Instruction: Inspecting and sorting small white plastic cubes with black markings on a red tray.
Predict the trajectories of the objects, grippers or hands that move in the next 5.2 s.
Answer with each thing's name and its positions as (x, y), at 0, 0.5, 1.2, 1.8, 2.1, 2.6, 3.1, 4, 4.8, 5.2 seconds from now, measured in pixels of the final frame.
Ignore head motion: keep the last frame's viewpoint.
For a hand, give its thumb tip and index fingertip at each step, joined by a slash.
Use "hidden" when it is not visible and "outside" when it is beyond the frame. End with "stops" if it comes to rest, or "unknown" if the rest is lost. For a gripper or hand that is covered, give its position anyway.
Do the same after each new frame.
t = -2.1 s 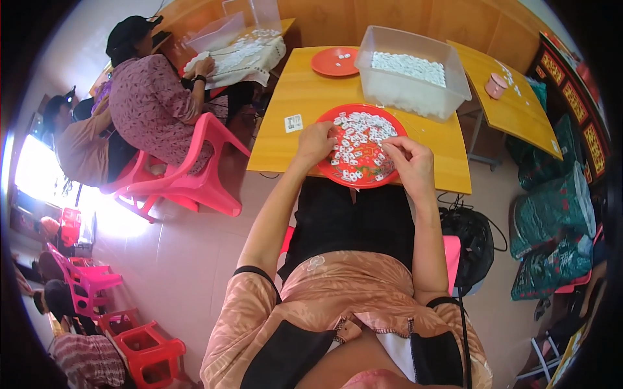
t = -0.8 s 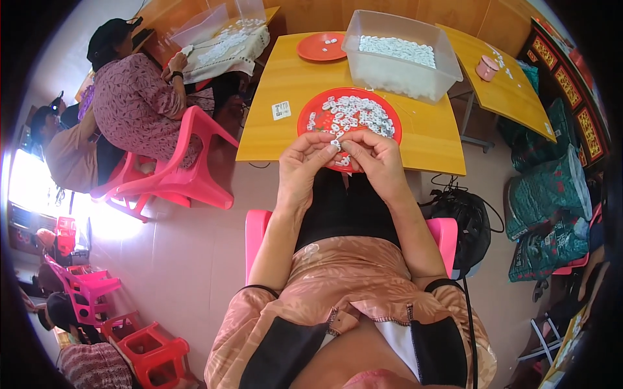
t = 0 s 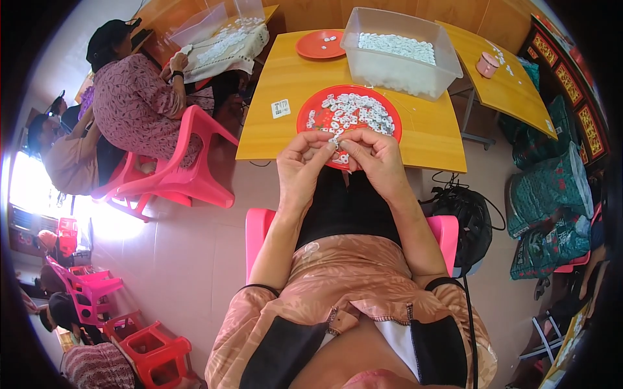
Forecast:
small white plastic piece: (335, 141) (338, 145) (339, 140) (335, 140) (320, 132) (311, 132) (318, 136) (323, 135) hidden hidden
left hand: (332, 154)/(330, 143) (336, 156)/(335, 148) (336, 154)/(336, 148) (334, 152)/(334, 148) (317, 144)/(317, 139) (307, 143)/(309, 139) (316, 146)/(318, 142) (319, 145)/(321, 142) unknown
right hand: (347, 151)/(342, 151) (346, 153)/(343, 154) (347, 152)/(344, 152) (344, 151)/(341, 153) (358, 138)/(351, 140) (374, 133)/(371, 135) (372, 138)/(374, 139) (372, 139)/(373, 139) (368, 143)/(368, 145) (368, 144)/(368, 145)

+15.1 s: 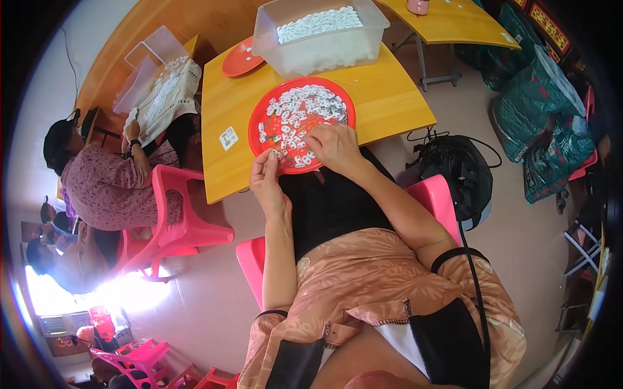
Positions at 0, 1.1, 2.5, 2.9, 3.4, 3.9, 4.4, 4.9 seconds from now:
small white plastic piece: (275, 153) (274, 153) (280, 152) (281, 152) (278, 157) (268, 158) (275, 157) (323, 172)
left hand: (274, 162)/(273, 158) (273, 163)/(272, 157) (279, 162)/(278, 158) (279, 163)/(278, 158) (276, 168)/(275, 163) (263, 169)/(266, 163) (273, 170)/(273, 163) (325, 184)/(324, 177)
right hand: (310, 147)/(318, 148) (309, 147)/(315, 146) (310, 147)/(317, 148) (310, 148)/(317, 149) (309, 151)/(316, 154) (306, 150)/(312, 149) (305, 151)/(311, 149) (297, 161)/(312, 162)

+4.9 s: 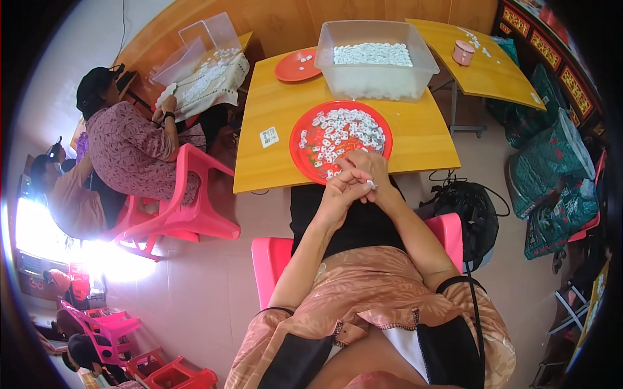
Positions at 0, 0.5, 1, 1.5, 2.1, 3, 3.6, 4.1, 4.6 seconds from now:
small white plastic piece: (371, 184) (382, 190) (381, 189) stops
left hand: (370, 194)/(371, 189) (381, 199)/(384, 193) (381, 197)/(384, 191) stops
right hand: (343, 172)/(356, 175) (331, 174)/(349, 180) (336, 177)/(352, 183) stops

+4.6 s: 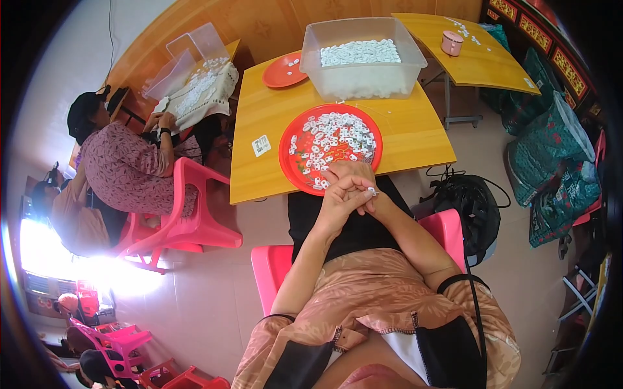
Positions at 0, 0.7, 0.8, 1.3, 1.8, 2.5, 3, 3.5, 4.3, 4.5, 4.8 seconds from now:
small white plastic piece: (372, 191) (372, 191) (372, 190) (372, 190) (372, 188) (372, 189) (372, 189) (372, 190) (315, 166) (312, 166) (316, 163)
right hand: (328, 185)/(341, 186) (331, 182)/(341, 184) (330, 183)/(341, 184) (330, 182)/(341, 184) (331, 180)/(341, 183) (330, 180)/(342, 182) (331, 178)/(342, 181) (330, 180)/(344, 183) (331, 172)/(337, 175) (330, 164)/(332, 169) (324, 169)/(321, 165)

